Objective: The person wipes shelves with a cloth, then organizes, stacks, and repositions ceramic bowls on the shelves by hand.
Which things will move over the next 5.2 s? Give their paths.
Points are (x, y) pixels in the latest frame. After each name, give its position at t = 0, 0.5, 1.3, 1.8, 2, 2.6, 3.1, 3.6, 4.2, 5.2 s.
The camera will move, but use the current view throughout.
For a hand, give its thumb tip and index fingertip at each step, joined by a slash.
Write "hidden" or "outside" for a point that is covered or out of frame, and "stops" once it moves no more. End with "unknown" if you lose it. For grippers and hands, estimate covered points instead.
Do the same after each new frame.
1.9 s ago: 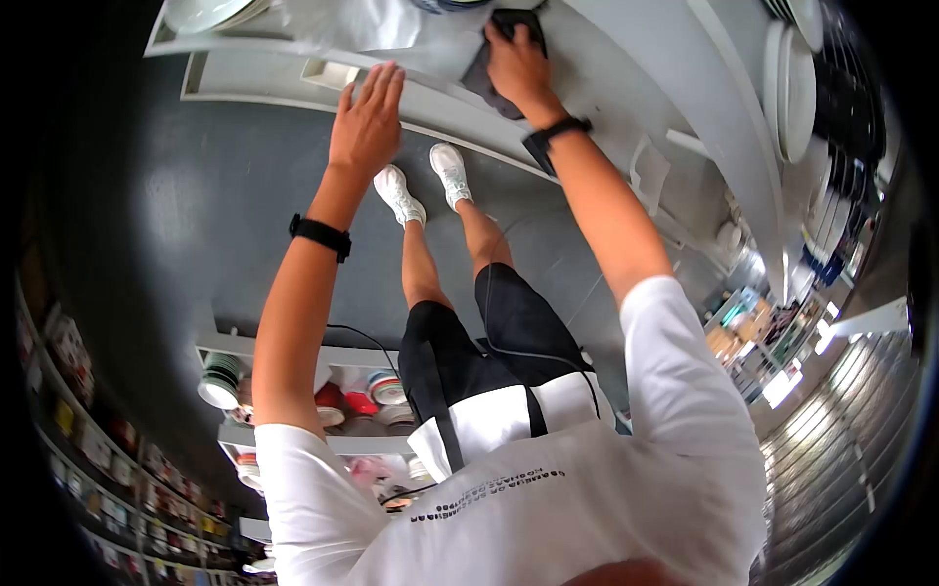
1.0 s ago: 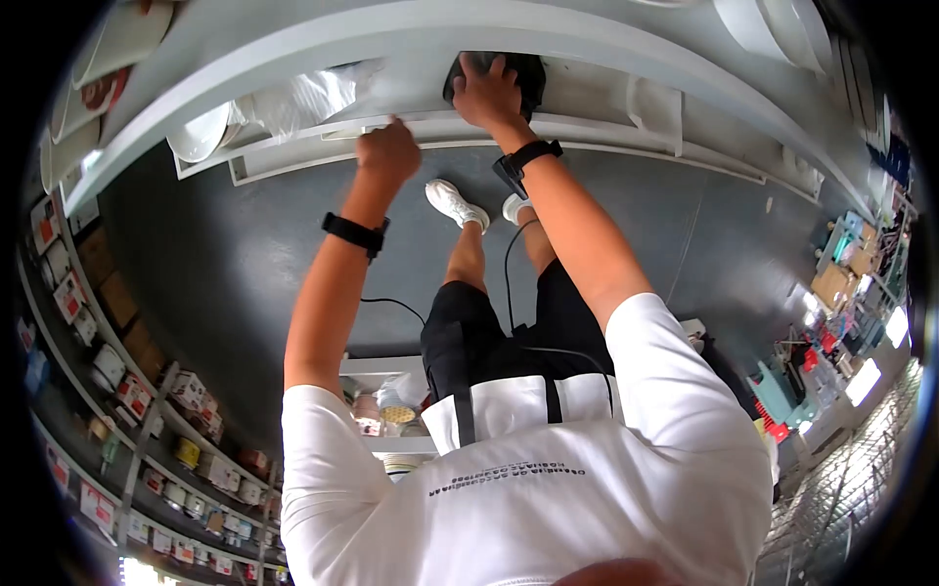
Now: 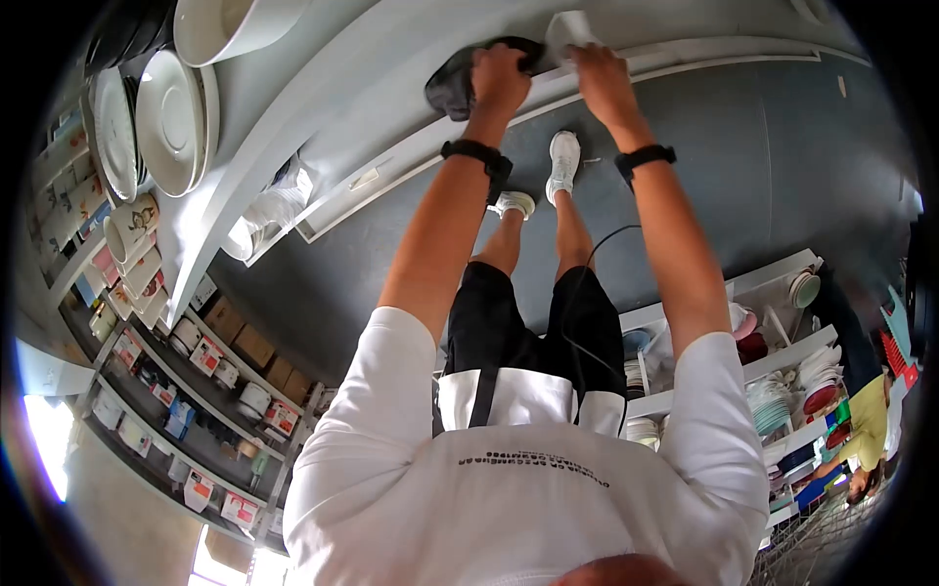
blue and gray cleaning cloth: (472, 76) (382, 145) (391, 215) (355, 234) (353, 236) (530, 227) (639, 247) (694, 261) (700, 264) (544, 140)
translucent white wrapping sheet: (569, 37) (653, 102) (498, 103) hidden hidden hidden (326, 112) stops
left hand: (516, 70)/(522, 54) (386, 159)/(377, 158) (352, 222)/(361, 200) (325, 243)/(330, 212) (324, 249)/(331, 205) (454, 236)/(464, 200) (574, 268)/(581, 245) (652, 273)/(663, 252) (645, 245)/(660, 240) (363, 95)/(370, 90)
right hand: (581, 72)/(568, 52) (656, 101)/(664, 91) (514, 98)/(498, 92) (293, 159)/(316, 124) (360, 186)/(361, 161) (588, 221)/(603, 229) (690, 267)/(691, 273) (713, 291)/(715, 286) (728, 254)/(734, 253) (597, 179)/(615, 156)

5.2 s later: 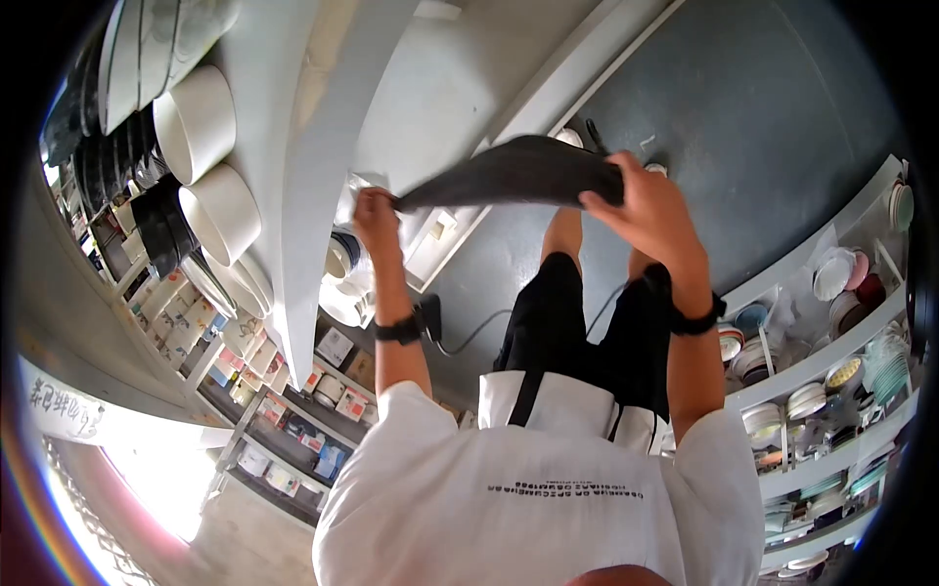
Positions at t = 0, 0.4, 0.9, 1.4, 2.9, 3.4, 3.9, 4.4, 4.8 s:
blue and gray cleaning cloth: (521, 173) (467, 99) (463, 78) (492, 67) (482, 63) (474, 81) outside (529, 28) (522, 16)
left hand: (367, 194)/(370, 188) (483, 133)/(453, 98) (464, 106)/(426, 71) (479, 96)/(471, 55) (478, 92)/(484, 59) (435, 88)/(392, 70) (546, 4)/outside (554, 119)/(517, 92) (509, 433)/(485, 429)
right hand: (573, 197)/(592, 160) (500, 52)/(512, 24) (490, 130)/(479, 99) (502, 61)/(491, 33) (504, 78)/(518, 84) (525, 58)/(528, 48) outside (545, 81)/(514, 73) (555, 32)/(554, 9)

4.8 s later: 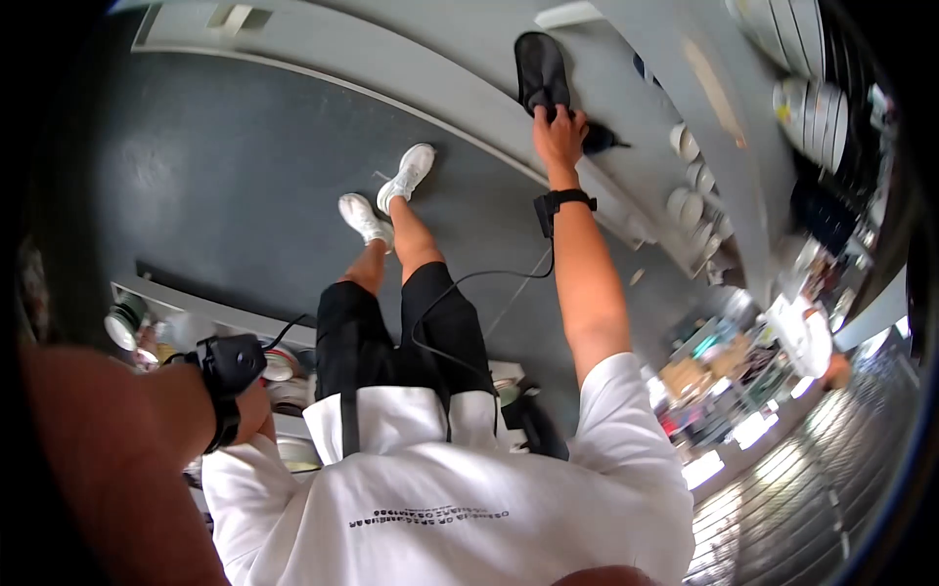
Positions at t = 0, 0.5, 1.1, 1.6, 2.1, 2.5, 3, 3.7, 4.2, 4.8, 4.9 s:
blue and gray cleaning cloth: (549, 88) (587, 74) (590, 2) (601, 1) (587, 63) (565, 1) (585, 35) (540, 71) (528, 52) (567, 31) (571, 34)
left hand: (192, 309)/(150, 268) (257, 362)/(223, 359) (315, 155)/(273, 153) (428, 7)/outside stops
right hand: (539, 112)/(552, 110) (610, 50)/(631, 43) (585, 5)/(600, 2) outside (598, 68)/(587, 58) (564, 18)/outside (582, 39)/(576, 16) (541, 76)/(546, 50) (527, 67)/(537, 41) (565, 18)/(551, 7) (572, 24)/(558, 16)

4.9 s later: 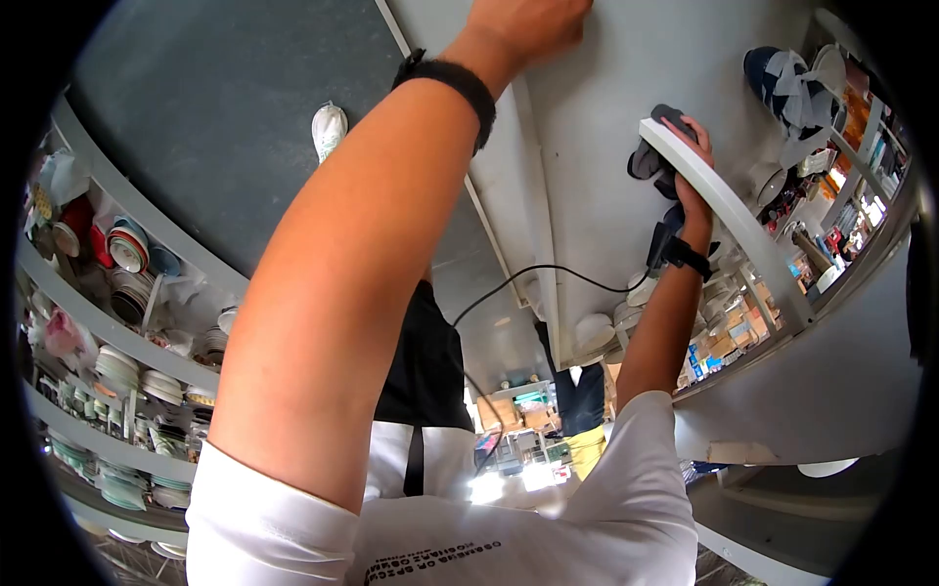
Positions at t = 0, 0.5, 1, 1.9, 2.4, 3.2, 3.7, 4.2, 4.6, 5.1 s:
blue and gray cleaning cloth: (660, 149) (589, 146) (634, 90) (564, 131) (578, 312) (543, 200) (591, 110) (570, 264) (585, 123) outside
left hand: (565, 6)/outside (566, 92)/(627, 64) (637, 144)/(669, 122) (544, 205)/(566, 166) (555, 331)/(562, 300) (504, 198)/(483, 202) (572, 110)/(584, 83) (548, 274)/(572, 264) (533, 85)/(568, 69) outside
right hand: (671, 142)/(666, 122) (610, 169)/(625, 142) (586, 189)/(629, 162) (571, 184)/(589, 165) (596, 318)/(612, 321) (574, 197)/(604, 171) (572, 123)/(593, 92) (575, 290)/(590, 285) (623, 143)/(637, 159) (590, 6)/outside

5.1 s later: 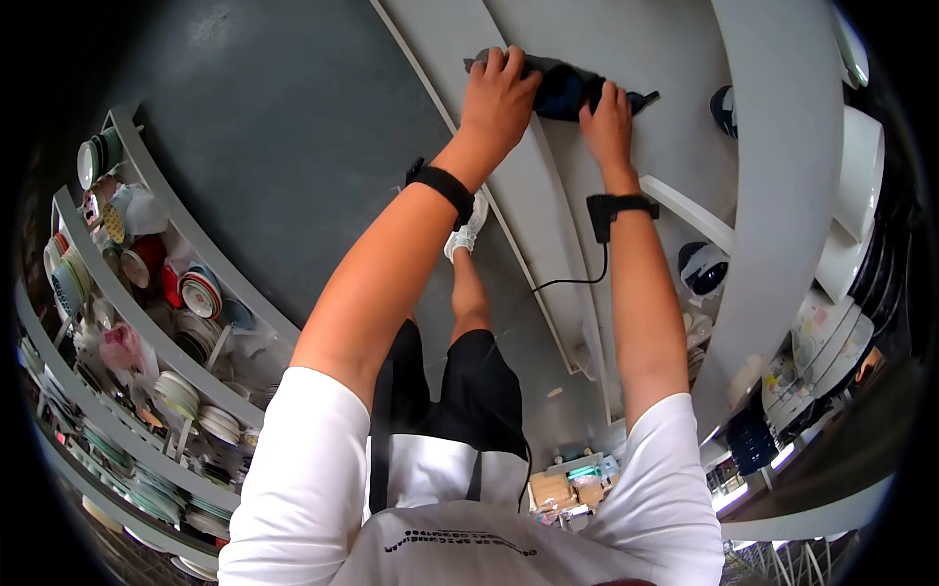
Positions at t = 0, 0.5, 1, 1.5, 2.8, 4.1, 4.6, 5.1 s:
blue and gray cleaning cloth: (560, 88) (578, 196) (586, 223) (594, 368) (599, 403) (581, 424) (550, 436) (559, 429)
left hand: (519, 95)/(536, 78) (526, 203)/(568, 180) (550, 214)/(586, 197) (596, 354)/(602, 342) (615, 378)/(612, 360) (597, 369)/(607, 361) (590, 366)/(603, 354) (607, 345)/(605, 354)
right hand: (585, 101)/(602, 83) (578, 224)/(593, 224) (595, 268)/(598, 272) (581, 388)/(580, 380) (587, 427)/(581, 423) (564, 454)/(557, 453) (545, 450)/(537, 449) (547, 448)/(540, 448)

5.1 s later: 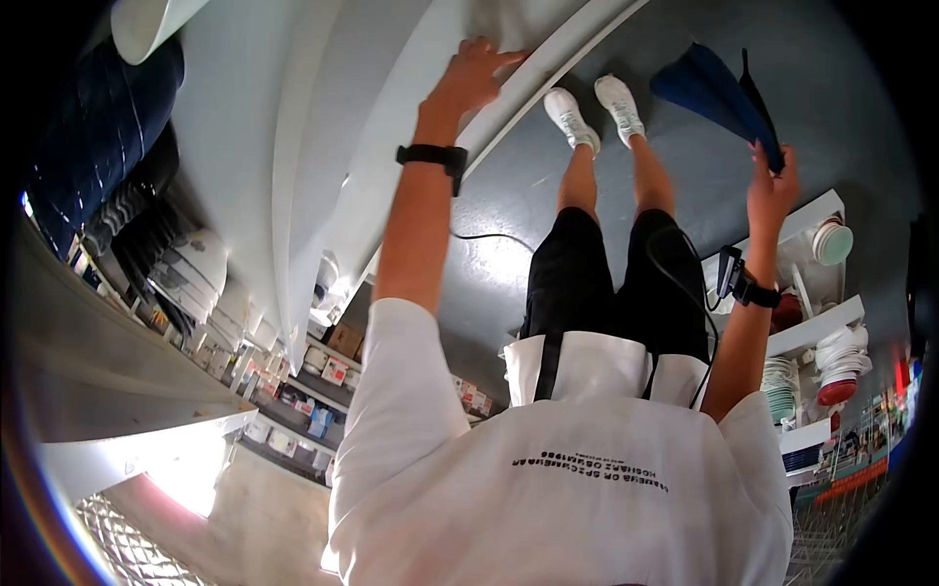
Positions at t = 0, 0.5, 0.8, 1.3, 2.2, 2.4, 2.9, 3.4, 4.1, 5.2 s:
blue and gray cleaning cloth: (722, 97) (735, 103) (720, 92) (701, 45) (654, 32) (664, 31) (487, 138) (381, 159) (384, 167) (367, 291)
left hand: (491, 77)/(517, 53) (504, 61)/(515, 59) (505, 59)/(512, 55) (513, 58)/(524, 49) (501, 42)/(516, 33) (499, 50)/(515, 39) (496, 165)/(484, 133) (394, 171)/(371, 158) (417, 147)/(393, 144) (363, 303)/(369, 284)
right hand: (756, 144)/(761, 153) (766, 141)/(771, 150) (760, 131)/(765, 139) (735, 75)/(737, 82) (689, 53)/(692, 59) (696, 57)/(701, 57) (496, 176)/(499, 162) (718, 38)/(687, 8) (692, 577)/outside (375, 289)/(352, 285)

